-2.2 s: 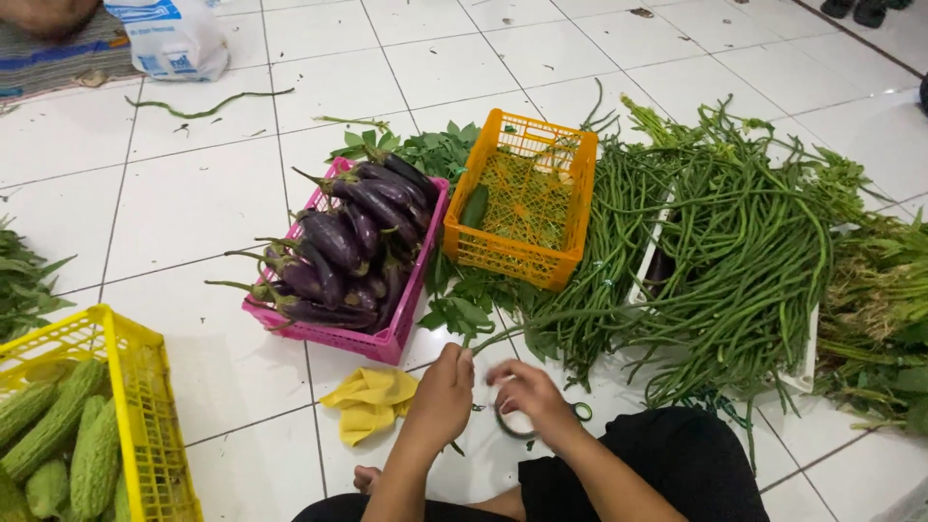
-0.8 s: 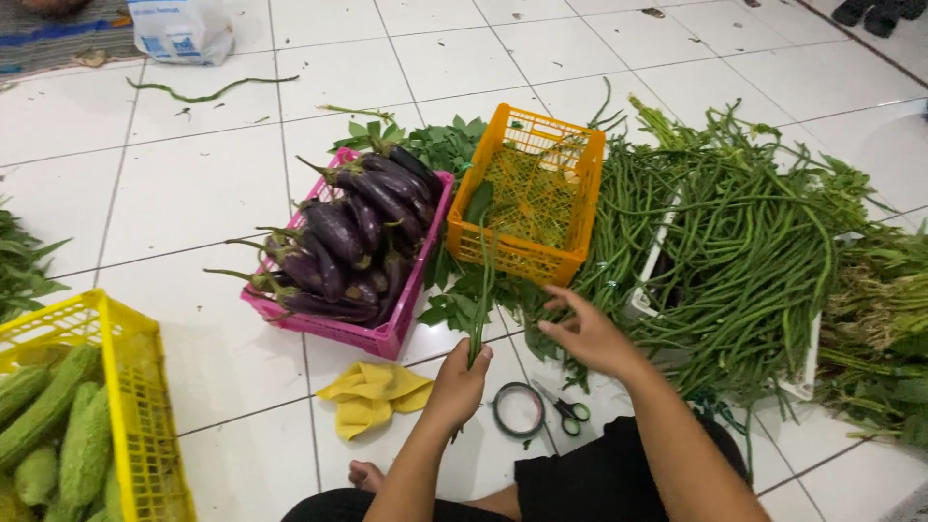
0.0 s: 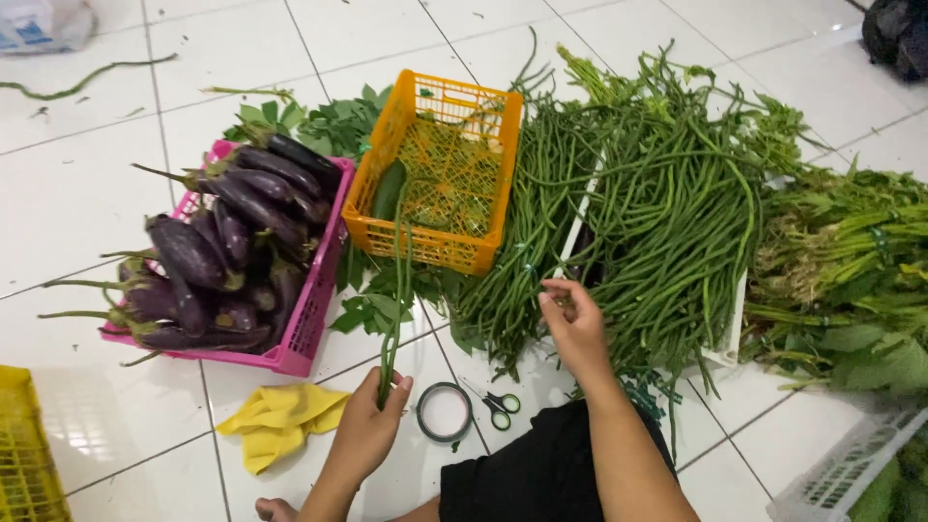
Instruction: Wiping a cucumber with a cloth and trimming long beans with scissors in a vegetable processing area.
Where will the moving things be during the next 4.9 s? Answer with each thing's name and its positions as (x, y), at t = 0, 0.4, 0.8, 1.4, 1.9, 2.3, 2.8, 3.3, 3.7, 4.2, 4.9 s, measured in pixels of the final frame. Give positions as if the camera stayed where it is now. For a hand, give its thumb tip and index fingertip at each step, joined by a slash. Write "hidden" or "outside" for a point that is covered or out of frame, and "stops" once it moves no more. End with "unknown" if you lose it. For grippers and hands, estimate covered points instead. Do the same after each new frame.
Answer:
bunch of long beans: (399, 297) (412, 299) (420, 306) (426, 315) (418, 303) (419, 301) (423, 301) (502, 374) (498, 363) (504, 352) (482, 319)
left hand: (405, 381)/(405, 392) (416, 369)/(416, 381) (427, 388)/(417, 385) (429, 395)/(415, 391) (412, 374)/(418, 377) (416, 378)/(412, 373) (422, 383)/(413, 378) (454, 479)/(443, 470) (436, 466)/(419, 470) (424, 470)/(426, 482) (435, 437)/(433, 446)
right hand: (544, 298)/(542, 284) (528, 250)/(528, 238) (549, 200)/(560, 179) (555, 189)/(563, 188) (555, 274)/(555, 273) (429, 386)/(421, 371) (447, 349)/(430, 346) (538, 287)/(512, 286) (553, 294)/(512, 266) (575, 281)/(544, 247) (564, 220)/(534, 192)

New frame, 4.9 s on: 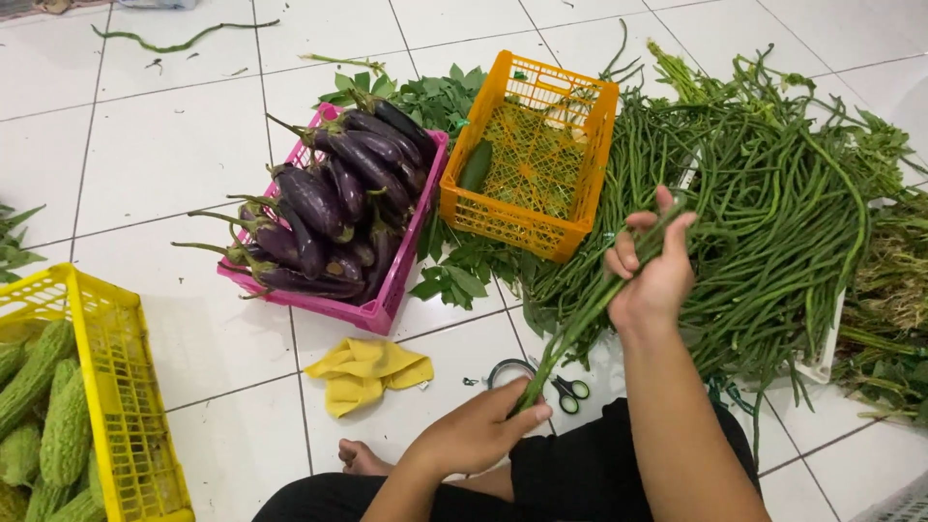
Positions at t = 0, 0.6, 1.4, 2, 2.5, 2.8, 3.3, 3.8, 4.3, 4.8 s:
bunch of long beans: (597, 302) (515, 262) (513, 258) (517, 262) (523, 271) (540, 297) (564, 312) (564, 302) (517, 263) (525, 267)
left hand: (541, 407)/(533, 417) (512, 330)/(514, 351) (513, 342)/(513, 359) (516, 344)/(518, 359) (523, 341)/(532, 349) (554, 375)/(534, 390) (561, 389)/(559, 391) (523, 388)/(514, 403) (487, 332)/(474, 345) (487, 341)/(488, 339)
right hand: (697, 213)/(663, 183) (650, 291)/(643, 283) (729, 294)/(752, 299) (718, 291)/(715, 295) (590, 320)/(588, 328) (559, 332)/(551, 336) (604, 309)/(550, 307) (650, 175)/(599, 168) (537, 261)/(556, 256) (512, 358)/(515, 345)

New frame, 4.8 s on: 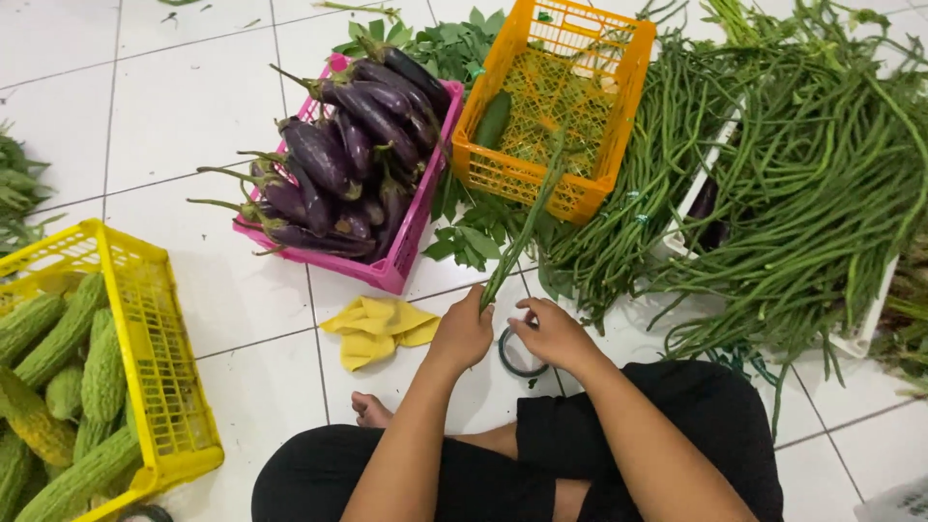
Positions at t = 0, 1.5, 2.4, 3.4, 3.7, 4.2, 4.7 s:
bunch of long beans: (526, 229) (540, 230) (526, 237) (552, 242) (556, 253) (573, 295) (516, 203)
left hand: (486, 304)/(488, 303) (515, 298)/(522, 316) (513, 305)/(508, 321) (558, 334)/(548, 323) (551, 334)/(543, 340) (498, 394)/(493, 393) (437, 333)/(430, 348)
right hand: (514, 322)/(519, 309) (607, 137)/(656, 117) (731, 278)/(734, 286) (543, 325)/(545, 328) (562, 321)/(550, 328) (646, 186)/(603, 200) (688, 29)/(628, 33)

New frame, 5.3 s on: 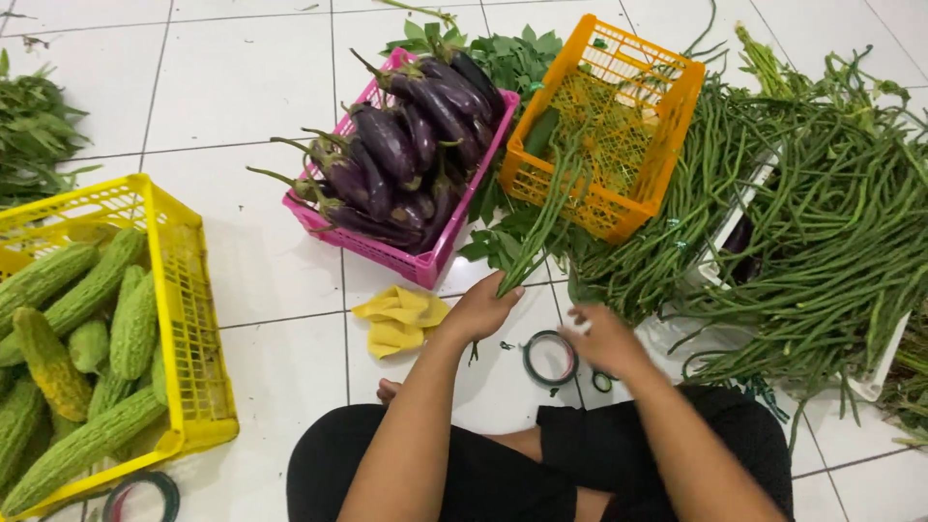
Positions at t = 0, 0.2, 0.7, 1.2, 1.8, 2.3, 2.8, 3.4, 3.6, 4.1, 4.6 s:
bunch of long beans: (545, 225) (548, 222) (538, 224) (551, 221) (560, 221) (568, 225) (567, 224) (571, 228) (566, 226) (572, 230) (582, 236)
green tape roll: (550, 358) (546, 353) (546, 320) (534, 315) (532, 304) (534, 305) (532, 308) (545, 313) (544, 308) (547, 315) (552, 316)
left hand: (517, 283)/(518, 292) (517, 289)/(516, 307) (513, 286)/(506, 292) (534, 293)/(525, 291) (517, 288)/(516, 298) (518, 292)/(522, 292) (517, 295)/(517, 293) (527, 292)/(522, 282) (518, 287)/(517, 280) (524, 300)/(528, 297) (542, 304)/(534, 291)
right hand: (568, 326)/(573, 313) (556, 351)/(562, 332) (549, 319)/(542, 321) (536, 322)/(536, 332) (535, 309)/(519, 315) (533, 308)/(535, 287) (532, 312)/(527, 292) (545, 296)/(537, 304) (547, 297)/(540, 305) (542, 304)/(540, 313) (546, 298)/(541, 313)

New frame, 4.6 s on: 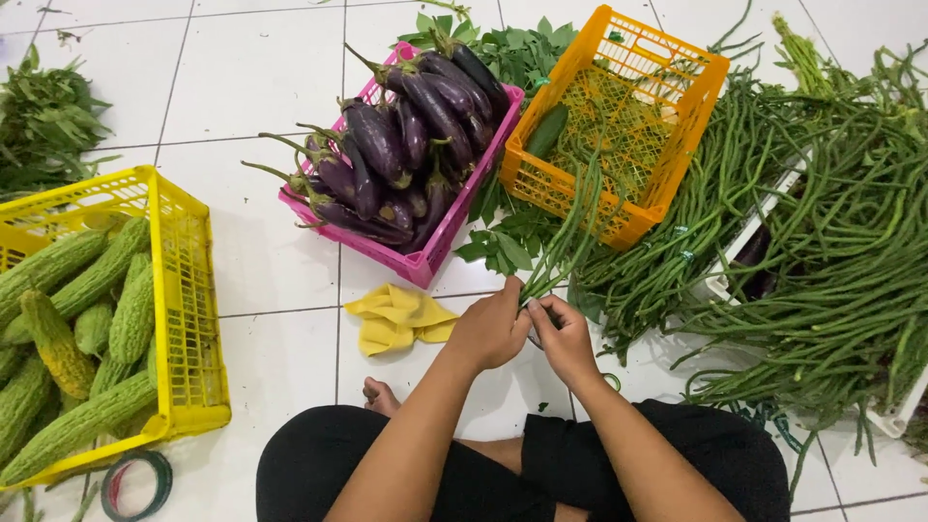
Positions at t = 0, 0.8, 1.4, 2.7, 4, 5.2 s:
bunch of long beans: (568, 242) (575, 242) (575, 244) (578, 242) (579, 242) (606, 243)
green tape roll: (538, 325) (540, 325) (541, 324) (533, 322) (516, 284) (555, 283)
left hand: (522, 312)/(518, 298) (525, 300)/(536, 299) (524, 303)/(540, 292) (519, 292)/(542, 296) (521, 292)/(511, 296) (539, 315)/(520, 302)
right hand: (531, 306)/(524, 321) (537, 297)/(528, 316) (535, 301)/(531, 320) (531, 298)/(524, 324) (537, 308)/(526, 306) (569, 308)/(562, 295)

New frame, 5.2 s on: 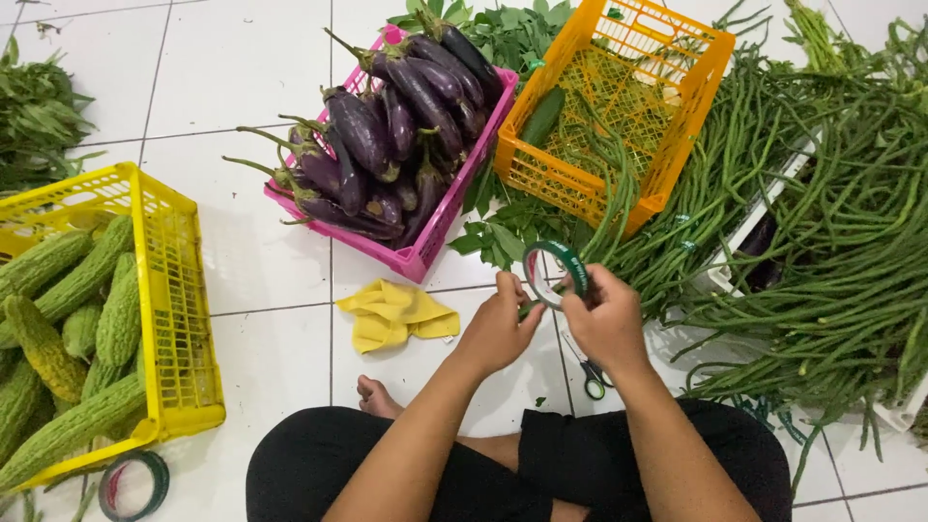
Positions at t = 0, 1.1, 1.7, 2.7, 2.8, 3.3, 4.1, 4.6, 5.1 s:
bunch of long beans: (609, 232) (577, 227) (567, 220) (565, 233) (565, 232) (568, 227) (574, 231) stops
green tape roll: (555, 274) (557, 322) (549, 314) (492, 312) (492, 314) (500, 315) (508, 312) (501, 319) (501, 323)
small scissors with green-black handles: (589, 371) (589, 371) (589, 371) (574, 374) (563, 370) (555, 338) (551, 311) (552, 312) (544, 310)
left hand: (539, 306)/(520, 293) (526, 288)/(527, 297) (515, 290)/(511, 276) (496, 304)/(502, 278) (497, 307)/(502, 281) (502, 308)/(507, 281) (496, 311)/(512, 279) stops
right hand: (570, 300)/(562, 286) (561, 329)/(566, 351) (549, 331)/(554, 351) (602, 375)/(609, 378) (592, 369)/(597, 375) (564, 341)/(578, 328) (579, 326)/(570, 296) (576, 325)/(561, 296) (571, 322)/(553, 294)

